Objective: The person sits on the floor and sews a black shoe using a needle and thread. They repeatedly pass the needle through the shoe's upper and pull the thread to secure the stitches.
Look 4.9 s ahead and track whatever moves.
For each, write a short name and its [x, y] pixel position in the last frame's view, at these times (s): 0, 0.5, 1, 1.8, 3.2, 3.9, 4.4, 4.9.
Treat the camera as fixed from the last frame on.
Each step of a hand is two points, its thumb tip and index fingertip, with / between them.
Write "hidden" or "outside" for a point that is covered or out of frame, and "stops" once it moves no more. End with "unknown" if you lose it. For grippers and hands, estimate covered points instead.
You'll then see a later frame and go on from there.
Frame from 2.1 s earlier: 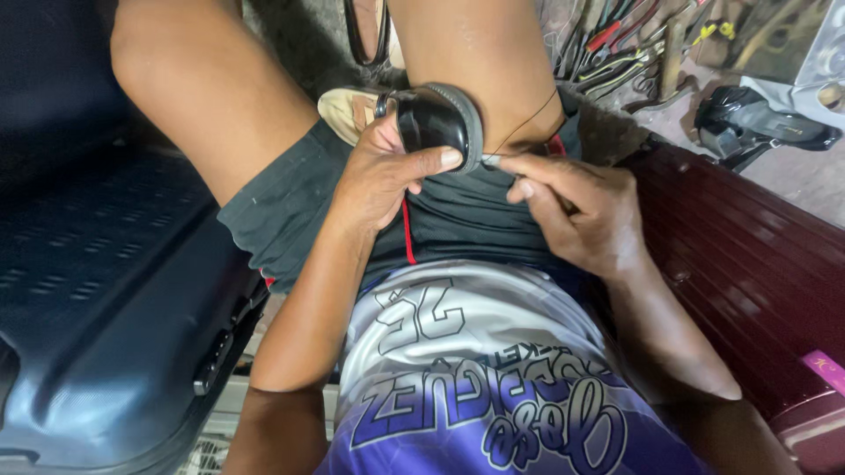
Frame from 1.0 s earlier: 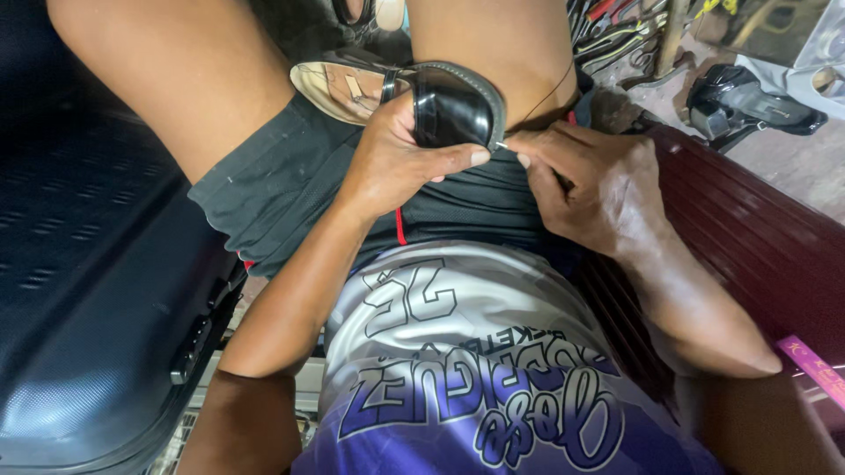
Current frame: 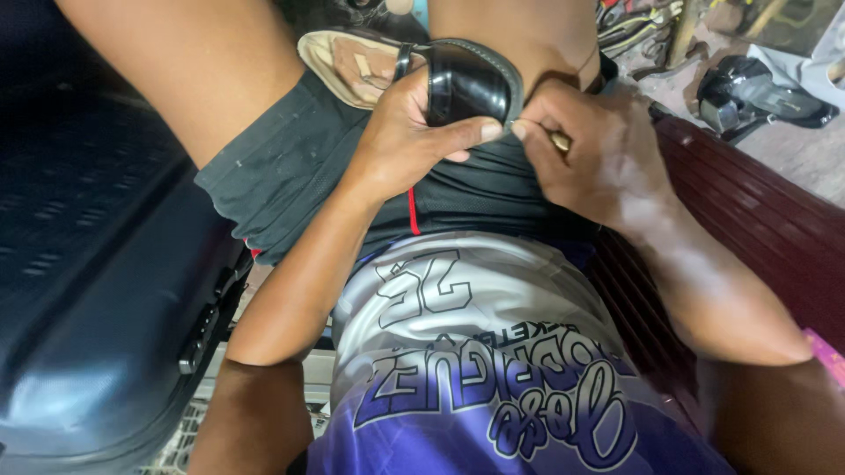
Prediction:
black strap shoe: [430, 79] [426, 90] [438, 86] [445, 82] [443, 79] [453, 76] [445, 70] [439, 67]
wooden-handled sewing awl: [552, 137] [573, 128] [571, 121] [557, 124] [526, 116] [557, 119] [557, 113] [558, 108]
black thread: [581, 66] [202, 57] [358, 66] [582, 80] [594, 62] [599, 53] [595, 62] [561, 86]
left hand: [496, 121]/[490, 90] [139, 72]/[155, 100] [433, 111]/[429, 100] [434, 88]/[449, 81] [442, 105]/[452, 118] [455, 104]/[467, 112] [449, 90]/[445, 115] [443, 80]/[444, 86]
right hand: [523, 121]/[531, 131] [543, 133]/[550, 141] [563, 129]/[563, 134] [569, 132]/[563, 129] [526, 120]/[541, 108] [529, 135]/[576, 107] [527, 133]/[560, 129] [528, 132]/[596, 131]

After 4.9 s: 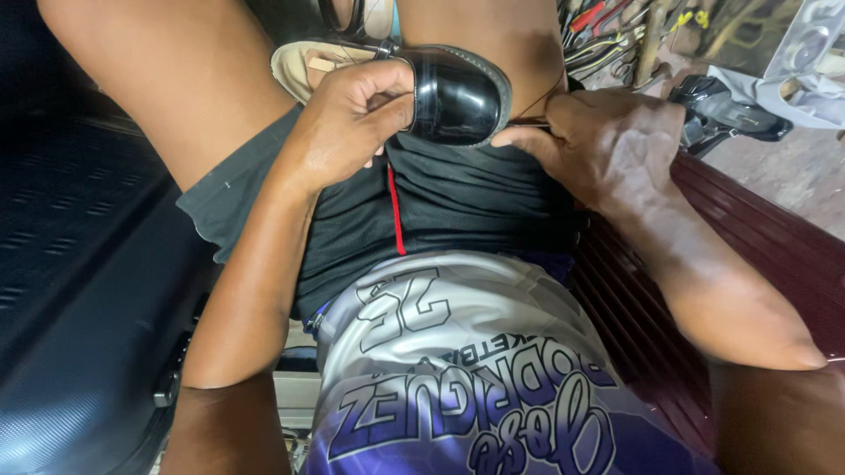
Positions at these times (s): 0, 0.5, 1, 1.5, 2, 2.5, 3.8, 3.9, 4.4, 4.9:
black strap shoe: [416, 90] [400, 94] [398, 90] [384, 75] [367, 106] [381, 105] [411, 94] [413, 91] [419, 92] [415, 99]
wooden-handled sewing awl: [535, 124] [539, 128] [529, 132] [511, 135] [606, 160] hidden [528, 144] [544, 133] [550, 123] [548, 133]
black thread: [536, 103] [532, 101] [534, 97] [561, 74] [525, 108] hidden [548, 80] [330, 58] [393, 107] [364, 94]
left hand: [420, 102]/[422, 108] [406, 141]/[393, 99] [509, 153]/[495, 144] [479, 151]/[484, 108] [499, 197]/[518, 105] [515, 207]/[514, 73] [398, 134]/[385, 120] [386, 126]/[371, 124] [364, 120]/[351, 96] [53, 46]/[32, 85]
right hand: [507, 148]/[573, 145] [554, 143]/[605, 168] [524, 150]/[581, 167] [508, 165]/[521, 168] [544, 177]/[549, 175] [695, 37]/[686, 38] [461, 150]/[491, 78] [475, 139]/[510, 69] [482, 137]/[513, 66] [483, 136]/[507, 73]

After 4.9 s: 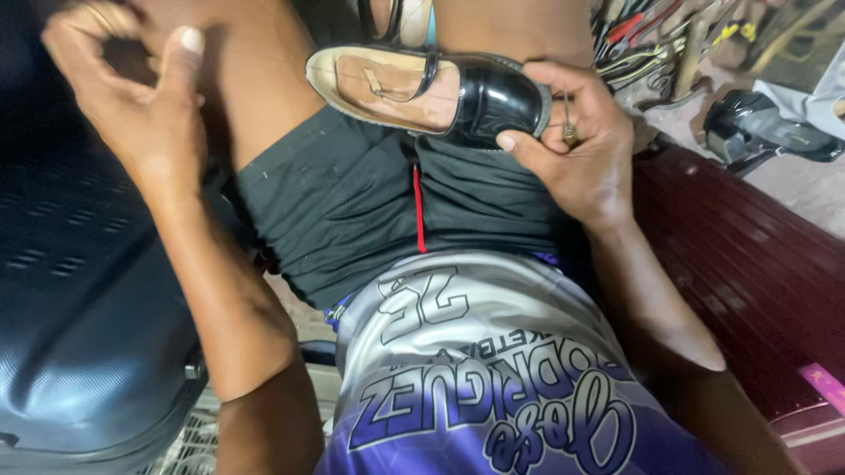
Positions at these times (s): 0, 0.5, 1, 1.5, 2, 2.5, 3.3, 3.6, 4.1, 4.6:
black strap shoe: [438, 95] [453, 93] [456, 92] [445, 90] [447, 95] [437, 92] [450, 90] [449, 97] [437, 97] [425, 89]
wooden-handled sewing awl: [569, 131] [568, 132] [569, 134] [561, 135] [577, 168] [550, 131] [555, 134] [587, 152] [597, 94] [589, 106]
black thread: [389, 90] [457, 100] [566, 116] [570, 80] [575, 43] [585, 53] [590, 56] [406, 107] [582, 61] [570, 59]
left hand: [109, 38]/[89, 73] [437, 88]/[427, 76] [440, 69]/[451, 40] [432, 95]/[398, 112] [444, 105]/[404, 120] [412, 65]/[365, 113] [453, 111]/[420, 106] [445, 112]/[412, 110] [438, 107]/[407, 120] [462, 119]/[462, 82]
right hand: [504, 133]/[531, 70] [501, 137]/[531, 69] [502, 139]/[531, 74] [492, 147]/[523, 69] [491, 187]/[554, 84] [476, 152]/[530, 75] [477, 148]/[530, 91] [526, 150]/[548, 143] [594, 88]/[578, 128] [603, 137]/[580, 117]

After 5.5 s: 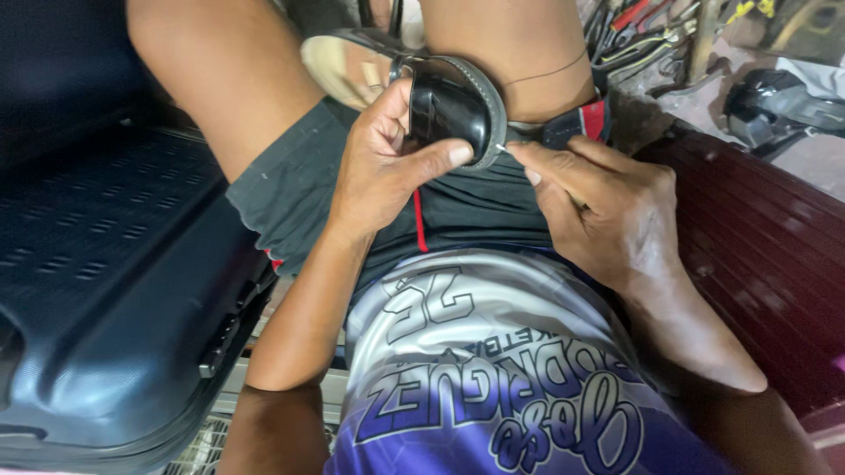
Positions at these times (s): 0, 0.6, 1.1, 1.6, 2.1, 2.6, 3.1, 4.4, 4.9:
black strap shoe: [417, 100] [421, 94] [417, 85] [429, 99] [429, 110] [432, 108] [435, 104] [427, 91] [432, 97]
wooden-handled sewing awl: [515, 153] [523, 147] [513, 144] [592, 142] [596, 134] [592, 134] [560, 140] [515, 114] [515, 123]
black thread: [544, 74] [544, 74] [544, 74] [544, 74] [532, 74] [543, 71] [549, 62] [539, 53] [542, 58]
left hand: [468, 150]/[458, 99] [498, 160]/[482, 120] [495, 151]/[480, 112] [321, 120]/[331, 124] [357, 148]/[366, 142] [426, 147]/[414, 142] [412, 109]/[422, 114] [436, 107]/[443, 117] [436, 120]/[448, 124]
right hand: [543, 166]/[521, 132] [542, 146]/[527, 135] [525, 137]/[523, 140] [560, 141]/[561, 144] [559, 137]/[559, 134] [555, 140]/[555, 140] [566, 148]/[555, 142] [520, 112]/[531, 111] [514, 129]/[529, 123]

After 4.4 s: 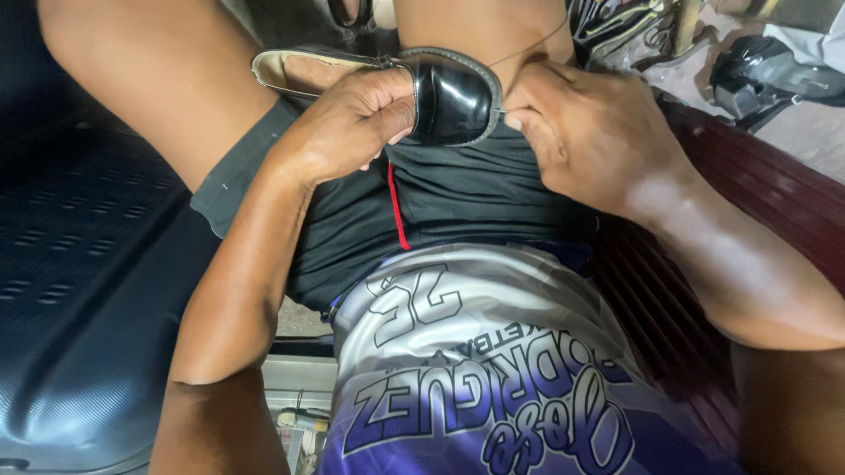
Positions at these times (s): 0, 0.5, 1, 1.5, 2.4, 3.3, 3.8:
black strap shoe: [415, 90] [420, 96] [423, 99] [429, 108] [423, 99] [366, 88] [366, 88]
wooden-handled sewing awl: [507, 112] [507, 121] [522, 134] [538, 139] hidden [586, 143] [515, 135]
black thread: [531, 46] [534, 52] [534, 49] [528, 51] [531, 54] [525, 45] [505, 93]
left hand: [424, 105]/[432, 114] [425, 119]/[438, 122] [432, 126]/[440, 126] [429, 134]/[429, 136] [418, 119]/[431, 101] [502, 142]/[499, 124] [437, 130]/[451, 43]
right hand: [513, 110]/[524, 109] [506, 128]/[521, 120] [514, 145]/[536, 130] [520, 148]/[564, 134] [560, 148]/[614, 141] [506, 188]/[529, 127] [522, 141]/[530, 140]

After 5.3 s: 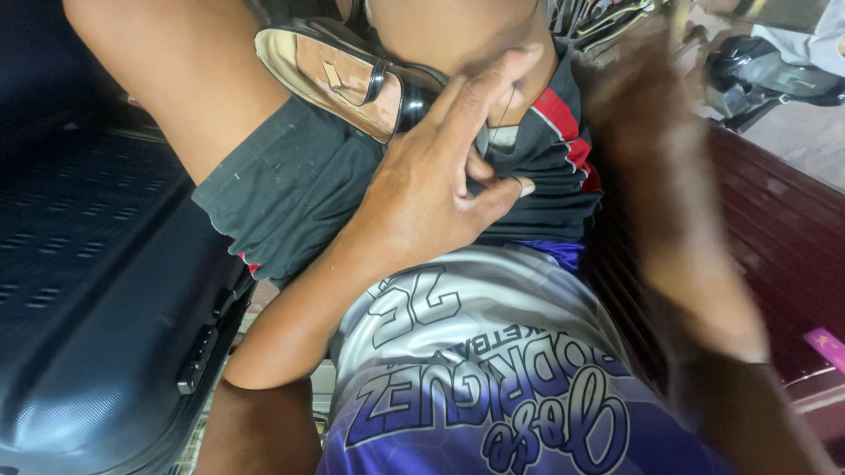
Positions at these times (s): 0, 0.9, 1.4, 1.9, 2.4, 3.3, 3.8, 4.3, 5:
black strap shoe: [376, 92] [372, 90] [407, 107] [412, 109] [411, 98] [407, 106] [402, 105] [402, 105] [414, 100]
wooden-handled sewing awl: hidden [557, 170] [546, 132] [558, 115] [554, 116] [537, 120] [541, 121] [539, 116] [533, 133]
black thread: [508, 103] [525, 115] [537, 123] [422, 47] [429, 34] [407, 48] [406, 52] [407, 48] [421, 50]
left hand: [519, 196]/[519, 50] [484, 156]/[495, 78] [303, 106]/[317, 103] [387, 134]/[386, 120] [415, 136]/[364, 157] [389, 129]/[391, 107] [347, 103]/[331, 101] [396, 105]/[393, 88] [400, 112]/[390, 107]
right hand: [647, 1]/[639, 8] [505, 202]/[525, 128] [480, 145]/[511, 79] [496, 141]/[517, 72] [489, 139]/[514, 68] [477, 144]/[496, 76] [484, 144]/[505, 76] [484, 141]/[502, 69] [472, 155]/[499, 73]

